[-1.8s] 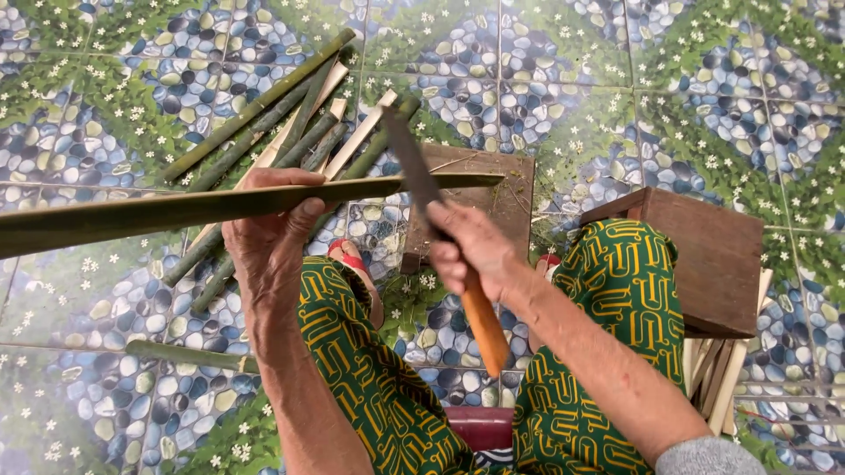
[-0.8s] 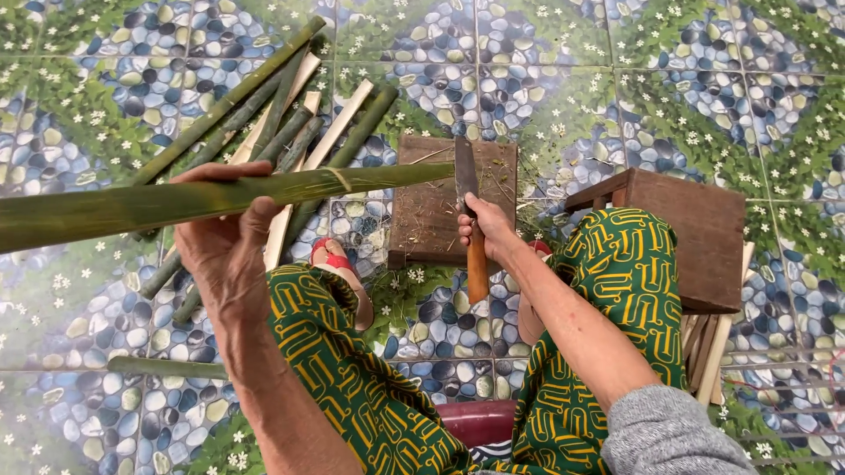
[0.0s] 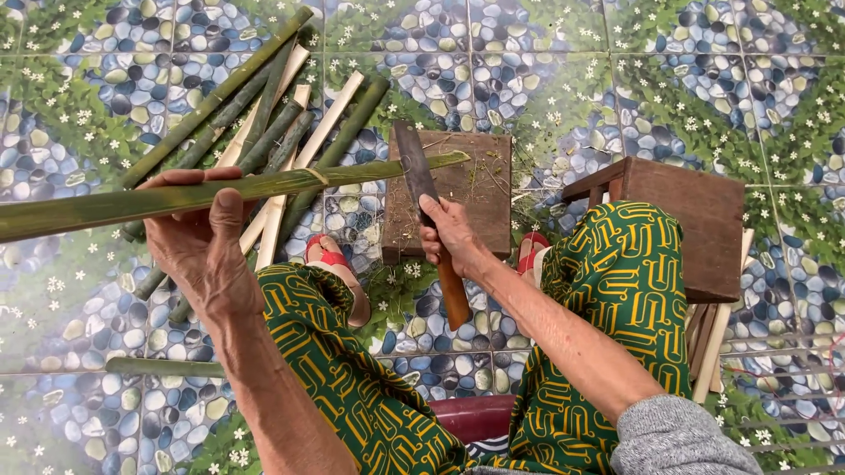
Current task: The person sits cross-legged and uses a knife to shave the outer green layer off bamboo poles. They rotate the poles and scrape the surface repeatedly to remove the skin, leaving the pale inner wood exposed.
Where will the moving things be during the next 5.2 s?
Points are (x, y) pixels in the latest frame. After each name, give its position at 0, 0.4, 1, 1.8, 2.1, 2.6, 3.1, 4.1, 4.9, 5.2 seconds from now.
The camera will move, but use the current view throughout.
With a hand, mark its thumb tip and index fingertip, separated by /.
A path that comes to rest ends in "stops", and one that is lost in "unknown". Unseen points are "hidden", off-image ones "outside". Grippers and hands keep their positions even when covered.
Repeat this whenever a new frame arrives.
knife with orange wooden handle: (429, 218) (408, 216) (414, 218) (392, 220) (386, 223) (396, 222) (423, 208) (402, 235) (421, 219) (400, 234)
long split green bamboo strip: (238, 191) (216, 194) (187, 199) (165, 204) (160, 207) (184, 204) (198, 208) (197, 211) (202, 216) (199, 222)
left hand: (227, 185)/(191, 182) (220, 182)/(189, 183) (229, 176)/(199, 182) (230, 182)/(199, 187) (230, 186)/(197, 189) (278, 180)/(249, 179) (286, 180)/(258, 181) (283, 188)/(251, 185) (278, 198)/(247, 187) (275, 200)/(245, 188)
right hand: (420, 199)/(422, 219) (402, 197)/(404, 220) (395, 200)/(401, 220) (384, 199)/(388, 222) (378, 201)/(381, 224) (387, 190)/(389, 217) (404, 185)/(404, 210) (388, 207)/(391, 230) (408, 200)/(408, 218) (388, 209)/(391, 232)

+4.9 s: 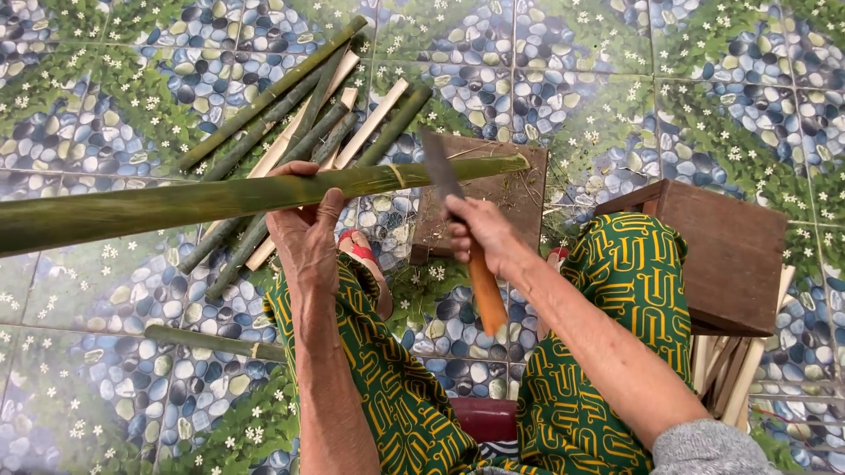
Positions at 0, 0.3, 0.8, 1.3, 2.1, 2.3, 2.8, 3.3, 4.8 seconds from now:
knife with orange wooden handle: (458, 222) (437, 234) (428, 241) (473, 216) (527, 215) (518, 213) (495, 213) (458, 230) (463, 242)
long split green bamboo strip: (271, 194) (267, 200) (267, 202) (264, 207) (314, 201) (320, 197) (309, 198) (295, 206) (312, 192)
left hand: (337, 185)/(311, 173) (333, 187)/(308, 173) (335, 185)/(312, 173) (336, 186)/(317, 177) (345, 190)/(321, 178) (339, 191)/(314, 180) (339, 191)/(317, 183) (353, 194)/(334, 184) (332, 181)/(304, 170)
right hand: (448, 203)/(446, 220) (429, 209)/(429, 231) (421, 214)/(422, 236) (458, 192)/(456, 210) (521, 189)/(518, 201) (508, 191)/(505, 206) (481, 191)/(478, 209) (445, 210)/(447, 233) (455, 219)/(455, 242)

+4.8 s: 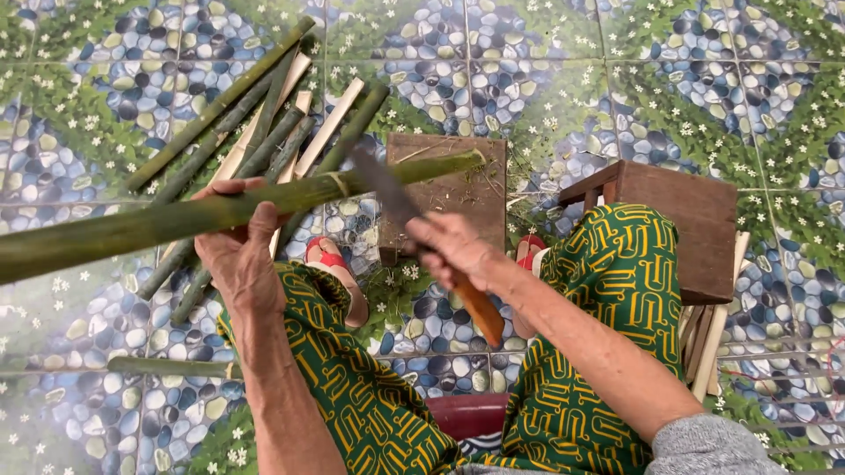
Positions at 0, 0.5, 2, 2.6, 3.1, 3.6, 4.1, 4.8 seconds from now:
knife with orange wooden handle: (422, 240) (487, 214) (465, 219) (440, 223) (398, 244) (400, 239) (383, 253) (474, 174)
long split green bamboo strip: (248, 207) (231, 209) (232, 211) (204, 220) (189, 226) (186, 227) (178, 227) (268, 191)
left hand: (269, 194)/(237, 185) (219, 195)/(197, 198) (212, 191)/(193, 204) (215, 193)/(194, 210) (232, 189)/(216, 209) (242, 189)/(226, 209) (243, 187)/(230, 206) (236, 191)/(226, 178)
right hand: (411, 219)/(415, 241) (482, 198)/(475, 209) (458, 199)/(455, 215) (422, 204)/(421, 226) (381, 221)/(386, 242) (387, 214)/(391, 236) (369, 236)/(375, 257) (462, 145)/(463, 154)

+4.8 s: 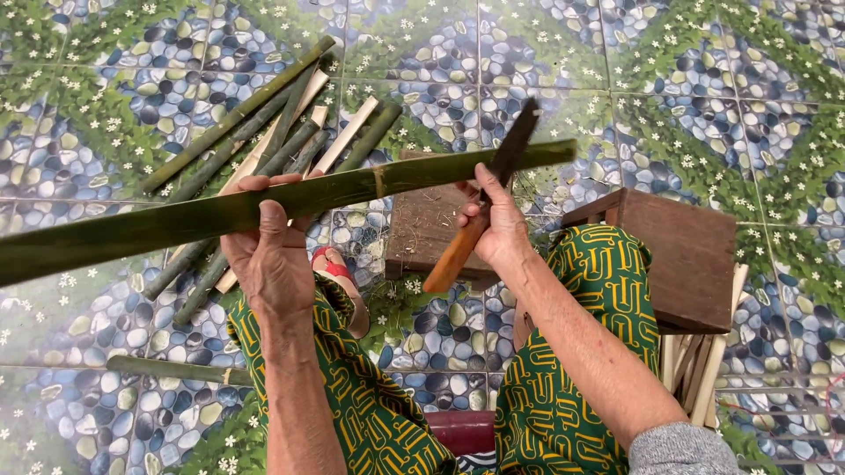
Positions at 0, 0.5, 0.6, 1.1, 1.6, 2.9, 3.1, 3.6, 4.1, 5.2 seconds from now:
knife with orange wooden handle: (486, 194) (682, 105) (718, 67) (244, 79) (468, 171) (495, 218) (495, 220) (498, 218) (477, 224) (419, 230)
long split green bamboo strip: (293, 199) (529, 107) (530, 78) (340, 148) (237, 166) (262, 178) (265, 189) (280, 195) (273, 191) (236, 194)
left hand: (269, 197)/(260, 185) (385, 189)/(394, 194) (376, 187)/(386, 198) (400, 199)/(380, 152) (329, 171)/(331, 168) (328, 171)/(326, 157) (332, 176)/(330, 163) (331, 183)/(324, 173) (325, 180)/(319, 173) (323, 184)/(317, 172)
right hand: (476, 166)/(476, 175) (668, 63)/(662, 76) outside (293, 137)/(297, 98) (427, 163)/(443, 176) (494, 215)/(489, 211) (493, 217)/(489, 213) (499, 204)/(497, 206) (471, 208)/(474, 212) (414, 215)/(417, 221)

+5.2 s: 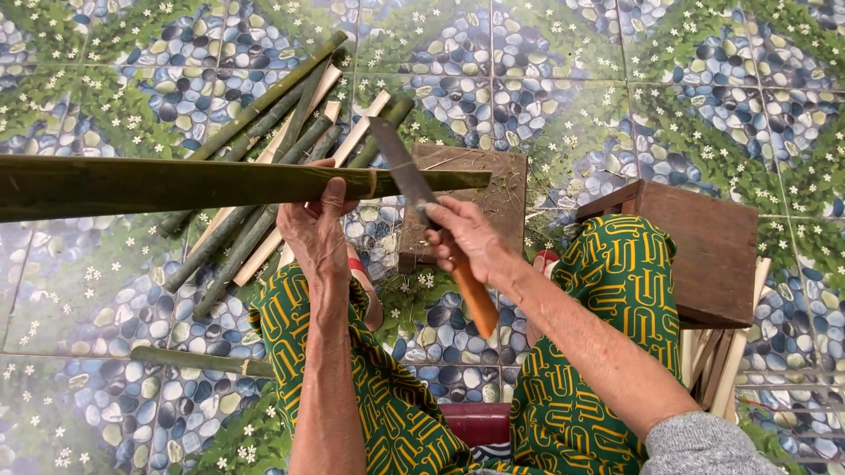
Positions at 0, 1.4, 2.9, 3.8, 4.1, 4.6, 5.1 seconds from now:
knife with orange wooden handle: (430, 222) (429, 219) (498, 223) (494, 226) (494, 227) (456, 223) (470, 204)
long split green bamboo strip: (253, 183) (240, 185) (294, 182) (285, 181) (232, 177) (260, 169) (233, 148)
left hand: (338, 175)/(331, 163) (346, 171)/(341, 162) (320, 172)/(289, 165) (314, 172)/(288, 168) (311, 169)/(279, 167) (316, 168)/(288, 164) (339, 172)/(321, 169)
right hand: (426, 207)/(429, 213) (423, 203)/(427, 212) (498, 209)/(494, 213) (491, 210)/(495, 213) (489, 213)/(494, 217) (447, 212)/(458, 217) (460, 188)/(461, 200)

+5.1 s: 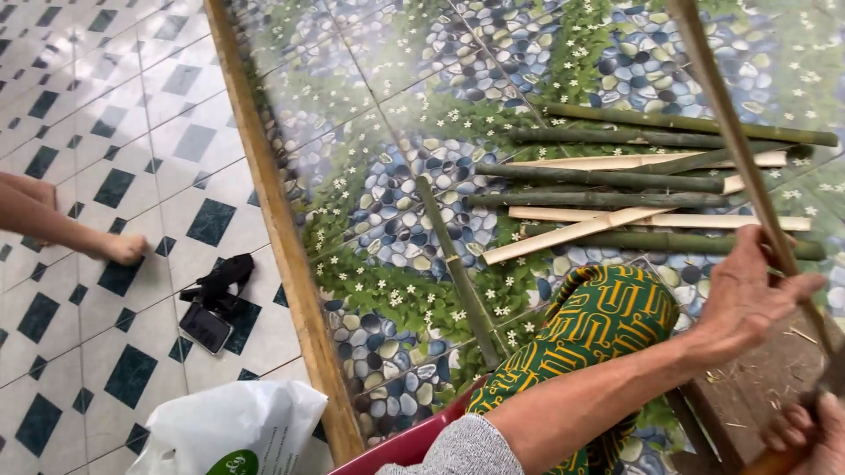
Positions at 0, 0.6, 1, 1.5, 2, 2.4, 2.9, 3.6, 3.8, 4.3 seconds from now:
knife with orange wooden handle: (812, 416) (822, 433) (825, 427) (791, 408) (818, 463) outside (769, 403) (842, 462) (829, 442) (838, 440)
long split green bamboo strip: (746, 165) (786, 220) (786, 206) (801, 232) (816, 273) (809, 282) (799, 278) (779, 248) (769, 239) (776, 236)
left hand: (823, 278)/(784, 250) outside/(821, 243) outside outside/(844, 264) (843, 278)/(824, 248) (825, 270)/(789, 242) (817, 274)/(783, 245) (832, 272)/(805, 258) (818, 263)/(798, 249) (844, 273)/(819, 265)
right hand: (824, 394)/(807, 401) (838, 411)/(808, 416) outside/(813, 414) (806, 393)/(778, 405) (842, 449)/(810, 445) (832, 460)/(811, 465) (780, 396)/(749, 408) outside/(841, 444) outside/(818, 426) outside/(829, 417)

